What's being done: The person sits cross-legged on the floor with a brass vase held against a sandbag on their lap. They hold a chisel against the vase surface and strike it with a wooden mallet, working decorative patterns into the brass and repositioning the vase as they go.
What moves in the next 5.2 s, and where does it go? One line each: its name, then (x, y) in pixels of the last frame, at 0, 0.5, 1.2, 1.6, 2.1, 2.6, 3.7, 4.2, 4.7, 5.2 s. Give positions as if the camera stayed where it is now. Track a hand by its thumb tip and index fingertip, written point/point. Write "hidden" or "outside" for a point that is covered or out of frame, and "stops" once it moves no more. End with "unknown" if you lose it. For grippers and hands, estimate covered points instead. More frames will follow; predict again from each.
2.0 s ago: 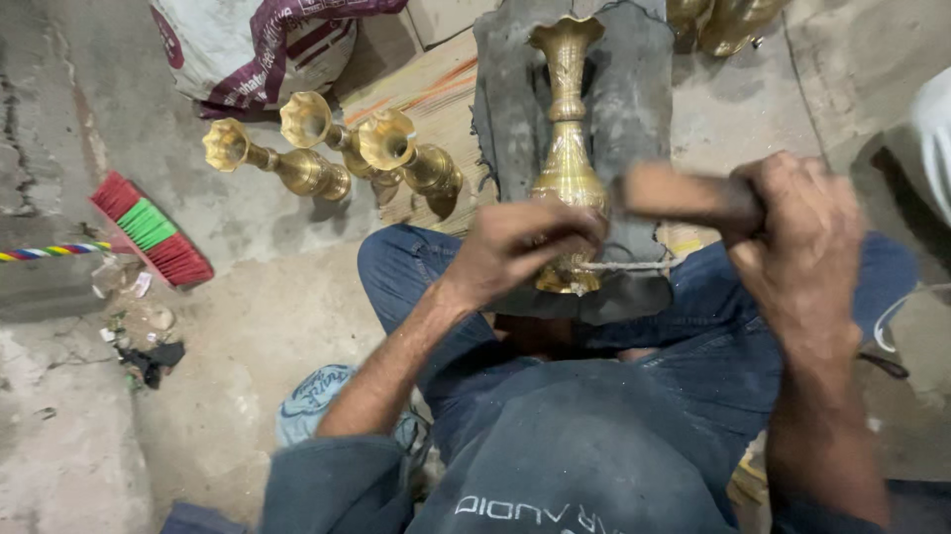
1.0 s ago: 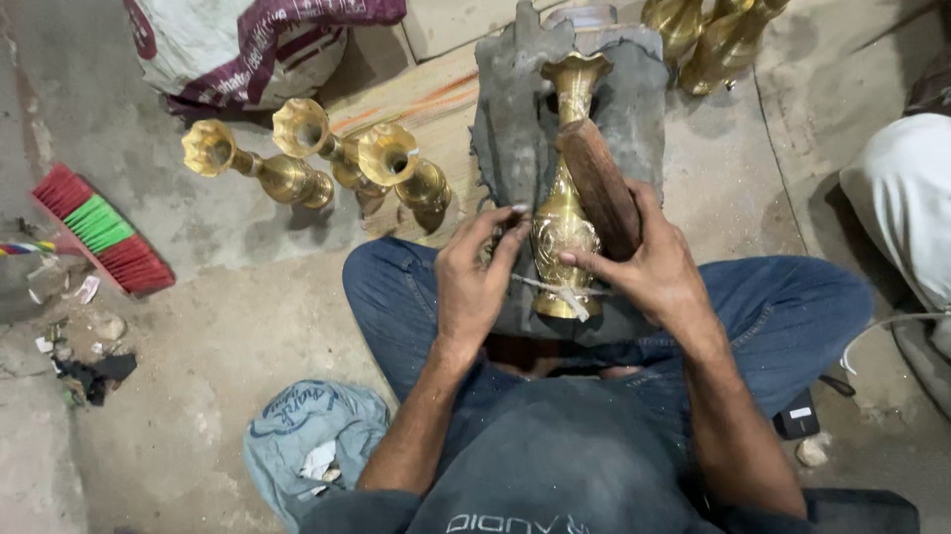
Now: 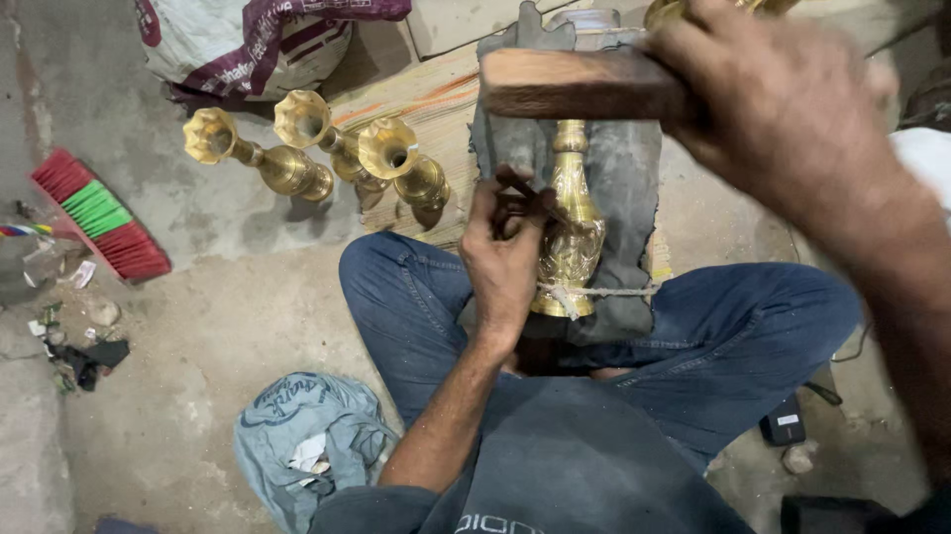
wooden mallet: (602, 85) (520, 88) (530, 79) (524, 55) (569, 98) hidden (609, 121) (614, 94) (682, 129) (707, 176)
metal chisel: (532, 196) (526, 188) (527, 184) (526, 179) (538, 181) (547, 176) (557, 185) (567, 187) (500, 186) (608, 173)
left hand: (542, 200)/(528, 187) (547, 196)/(529, 188) (545, 196)/(528, 189) (544, 198)/(528, 185) (559, 197)/(540, 187) (567, 196)/(546, 184) (566, 206)/(551, 178) (575, 214)/(563, 179) (534, 182)/(527, 150) (599, 203)/(608, 168)
right hand: (661, 104)/(664, 45) (621, 28)/outside (622, 45)/(633, 8) (640, 68)/(637, 31) (664, 83)/(646, 52) unknown

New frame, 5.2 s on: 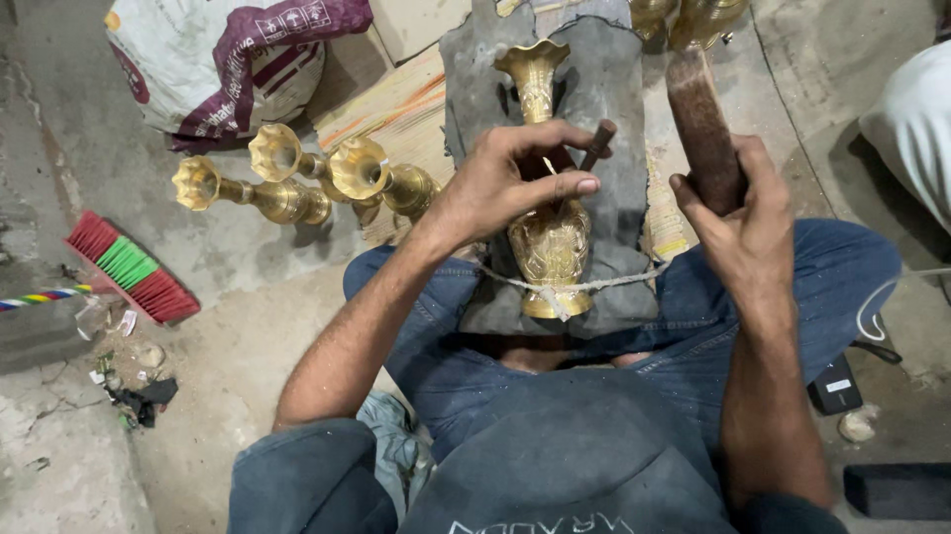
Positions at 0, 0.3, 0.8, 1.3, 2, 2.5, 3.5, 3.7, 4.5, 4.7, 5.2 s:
wooden mallet: (706, 136) (722, 154) (762, 187) (714, 200) (705, 167) (755, 110) (666, 102) (714, 71) (656, 83) (644, 101) (668, 48)
metal chisel: (593, 153) (606, 174) (624, 196) (618, 203) (603, 177) (590, 168) (566, 157) (558, 156) (548, 163) stops
left hand: (588, 186)/(593, 147) (591, 208)/(613, 163) (597, 225)/(628, 188) (599, 233)/(631, 191) (582, 214)/(603, 167) (577, 201)/(593, 159) (558, 195)/(563, 147) (556, 197)/(555, 150) (548, 200)/(544, 154) stops
right hand: (674, 182)/(713, 150) (692, 183)/(727, 147) (719, 187)/(793, 165) (734, 178)/(759, 176) (716, 173)/(749, 164) (712, 151)/(743, 134) (707, 124)/(727, 104) (701, 130)/(718, 85) (693, 121)/(709, 84) (687, 120)/(700, 83) (683, 118)/(692, 75)

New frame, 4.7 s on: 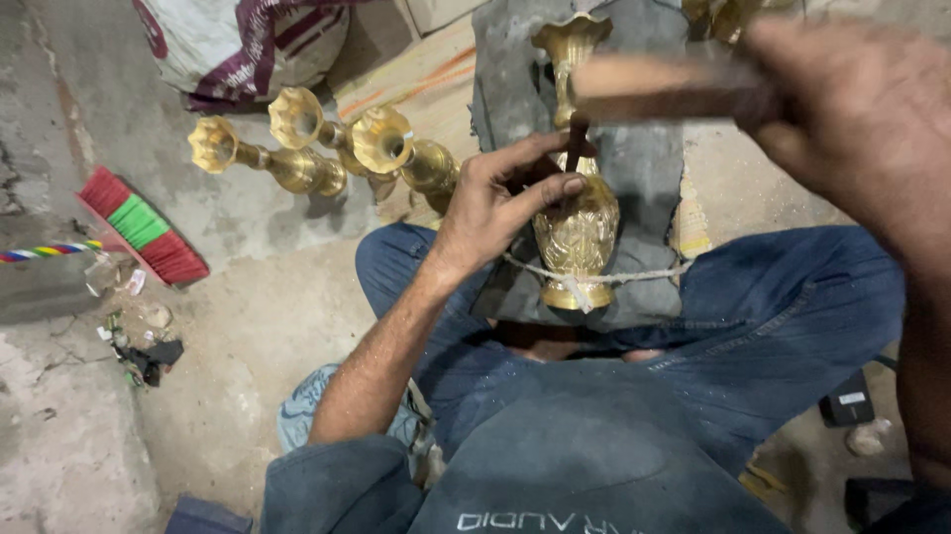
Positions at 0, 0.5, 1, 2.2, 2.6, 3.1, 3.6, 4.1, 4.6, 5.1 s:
wooden mallet: (687, 89) (718, 33) (725, 39) (642, 123) (630, 123) (635, 151) (624, 139) (648, 96) (608, 136) (577, 152)
metal chisel: (575, 148) (571, 148) (566, 152) (554, 183) (550, 192) (544, 196) (539, 200) (547, 196) (538, 198) (452, 187)
left hand: (572, 187)/(569, 139) (570, 186)/(567, 139) (568, 191)/(564, 145) (550, 208)/(560, 176) (553, 211)/(560, 178) (549, 216)/(553, 184) (546, 216)/(553, 190) (547, 222)/(552, 194) (540, 220)/(546, 194) (466, 192)/(459, 174)
right hand: (730, 113)/(750, 74) (725, 110)/(740, 65) (719, 112)/(734, 62) (703, 118)/(721, 72) (715, 127)/(729, 99) (713, 128)/(723, 79) (723, 143)/(728, 106) (712, 139)/(719, 94) (690, 129)/(701, 93) (597, 217)/(639, 132)

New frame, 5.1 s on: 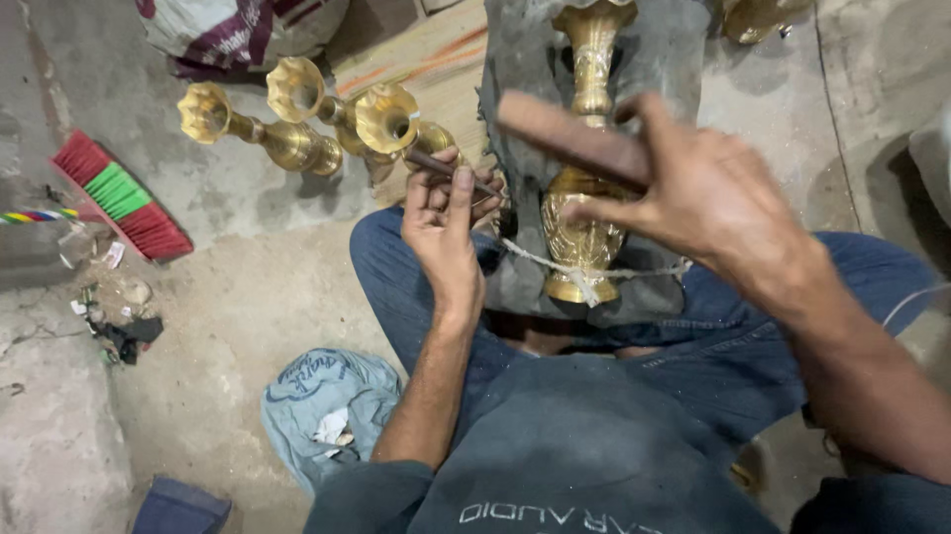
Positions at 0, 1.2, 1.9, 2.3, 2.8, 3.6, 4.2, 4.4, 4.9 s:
wooden mallet: (582, 144) (575, 73) (565, 85) (569, 105) (604, 145) (580, 165) (592, 208) (607, 210) (597, 222)
metal chisel: (453, 174) (550, 192) (540, 188) (545, 190) (548, 205) hidden hidden hidden hidden
left hand: (468, 179)/(461, 160) (570, 207)/(551, 180) (561, 205)/(546, 185) (570, 208)/(545, 193) (571, 216)/(552, 196) (565, 229)/(544, 215) (561, 240)/(547, 223) (558, 242)/(543, 226) (551, 255)/(544, 233)
right hand: (600, 211)/(646, 128) (684, 93)/(679, 37) (712, 102)/(707, 61) (709, 116)/(704, 72) (751, 122)/(729, 83) (706, 151)/(720, 104) (728, 178)/(741, 131) (735, 175)/(743, 131) (736, 189)/(741, 135)

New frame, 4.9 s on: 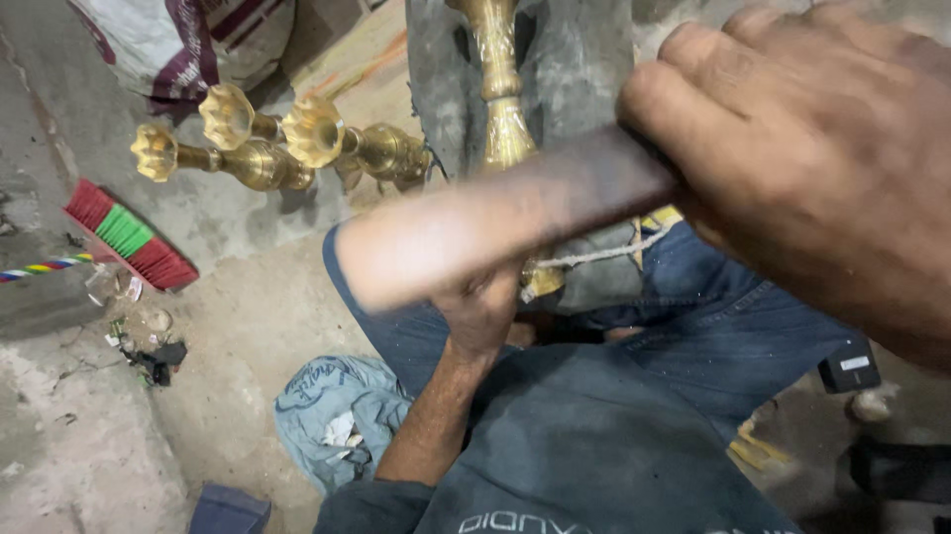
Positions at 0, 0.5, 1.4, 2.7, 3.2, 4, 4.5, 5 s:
engraved brass vase: (510, 142) (510, 142) (510, 179) (504, 144) stops
wooden mallet: (520, 212) (585, 232) (524, 134) (571, 118) (592, 126) (562, 158) (582, 177) (580, 191)
metal chisel: hidden hidden (416, 208) (515, 183) hidden hidden hidden hidden
left hand: (515, 244)/(500, 223) (540, 252)/(517, 227) (424, 206)/(409, 185) (535, 207)/(516, 174) (532, 204)/(512, 174) (531, 223)/(505, 201) (525, 232)/(506, 212) (540, 242)/(518, 226)
right hand: (665, 156)/(654, 96) (696, 156)/(692, 112) (526, 220)/(554, 108) (691, 108)/(695, 52) (693, 104)/(695, 63) (683, 138)/(669, 87) (715, 153)/(696, 105) (708, 171)/(699, 125)

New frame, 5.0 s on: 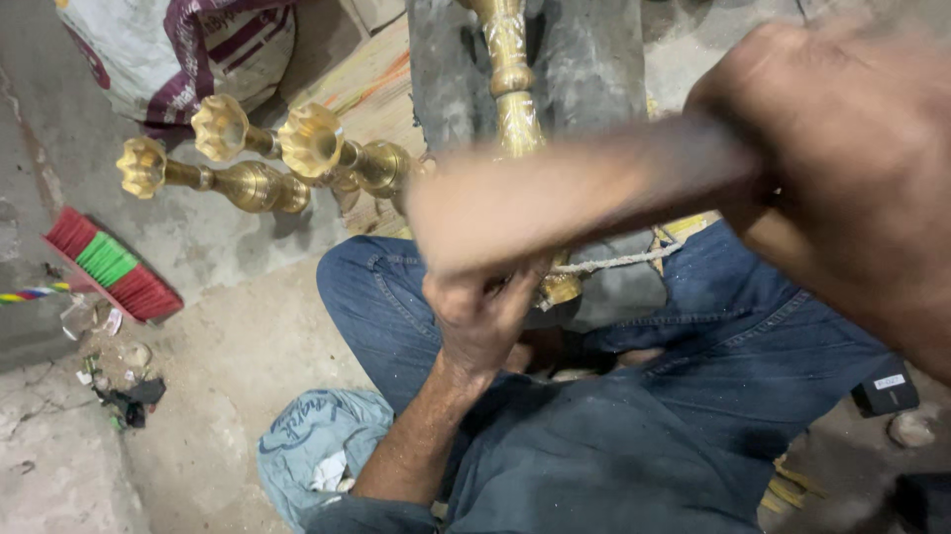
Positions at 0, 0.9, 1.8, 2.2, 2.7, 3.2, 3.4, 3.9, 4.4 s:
engraved brass vase: (519, 133) (519, 133) (519, 133) (519, 133) (524, 179) (534, 171) stops
wooden mallet: (594, 193) (615, 219) (652, 221) (647, 81) (519, 125) (666, 45) (688, 54) (697, 92) (703, 96)
metal chisel: hidden hidden hidden (396, 241) (464, 201) (547, 130) (556, 136) (574, 144) (581, 151)
left hand: (549, 253)/(526, 236) (546, 272)/(540, 252) (560, 263)/(550, 250) (408, 230)/(392, 218) (486, 211)/(469, 183) (553, 180)/(547, 127) (557, 182)/(554, 125) (572, 190)/(576, 135) (577, 190)/(586, 141)
right hand: (729, 167)/(721, 116) (749, 181)/(727, 130) (760, 181)/(764, 136) (628, 170)/(664, 119) (523, 204)/(574, 118) (696, 124)/(722, 42) (751, 105)/(780, 36) (753, 117)/(807, 81) (757, 118)/(791, 83)

